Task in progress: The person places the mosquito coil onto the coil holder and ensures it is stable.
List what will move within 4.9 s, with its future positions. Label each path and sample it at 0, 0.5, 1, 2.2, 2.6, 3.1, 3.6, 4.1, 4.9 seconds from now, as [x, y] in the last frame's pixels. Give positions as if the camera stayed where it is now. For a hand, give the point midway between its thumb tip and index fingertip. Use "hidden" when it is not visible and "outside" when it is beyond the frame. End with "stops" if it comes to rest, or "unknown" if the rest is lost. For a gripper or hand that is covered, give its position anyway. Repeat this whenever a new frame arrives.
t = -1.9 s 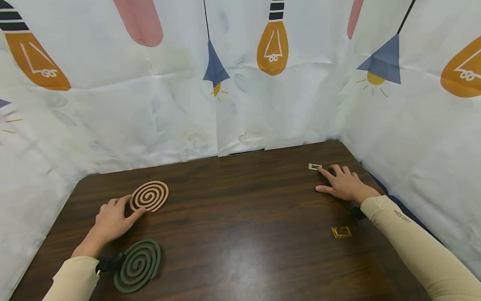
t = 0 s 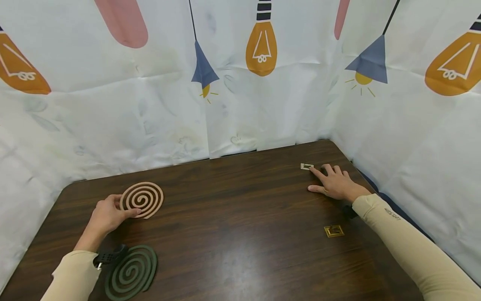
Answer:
tan spiral mosquito coil: [141, 201] [142, 200] [143, 200] [160, 194] [169, 193] [179, 186] [195, 181] [206, 180] [224, 176]
left hand: [119, 204] [120, 202] [122, 199] [140, 193] [148, 188] [163, 181] [180, 175] [192, 174] [210, 172]

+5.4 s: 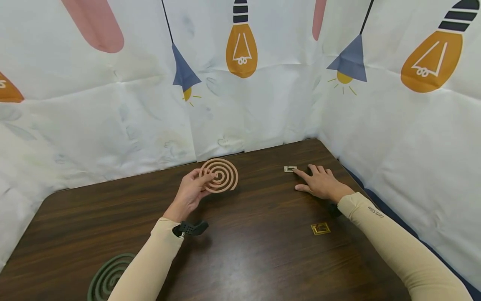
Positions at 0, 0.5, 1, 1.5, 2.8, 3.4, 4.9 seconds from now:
tan spiral mosquito coil: [219, 176] [229, 173] [239, 173] [249, 173] [268, 170] [277, 169] [288, 165]
left hand: [204, 172] [216, 170] [226, 171] [237, 171] [257, 167] [266, 167] [276, 162]

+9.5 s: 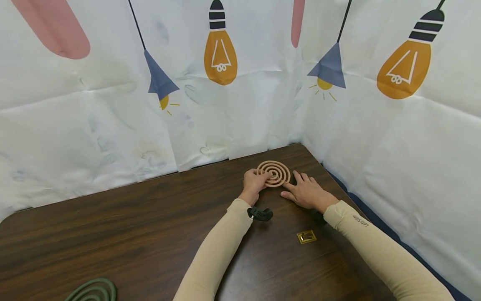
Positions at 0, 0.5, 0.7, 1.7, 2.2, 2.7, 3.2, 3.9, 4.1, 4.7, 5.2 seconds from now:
left hand: [262, 173] [263, 172] [263, 173] [259, 173] [246, 173] [230, 176] [219, 180] [193, 192] [185, 198] [144, 212] [109, 241]

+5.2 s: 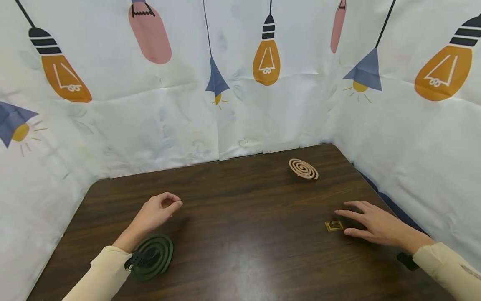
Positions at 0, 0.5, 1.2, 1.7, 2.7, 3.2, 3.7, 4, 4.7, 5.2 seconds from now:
dark green spiral mosquito coil: [151, 257] [151, 257] [151, 257] [153, 257] [153, 250] [156, 244] [160, 239] [165, 236] [182, 230] [189, 227]
gold metal coil holder: [334, 226] [334, 226] [330, 224] [325, 219] [322, 217] stops
left hand: [173, 205] [150, 223] [137, 242] [139, 245] [134, 243] [140, 238] [146, 235] [152, 231] [169, 225] [176, 222]
right hand: [335, 224] [340, 235] [334, 234] [329, 229] stops

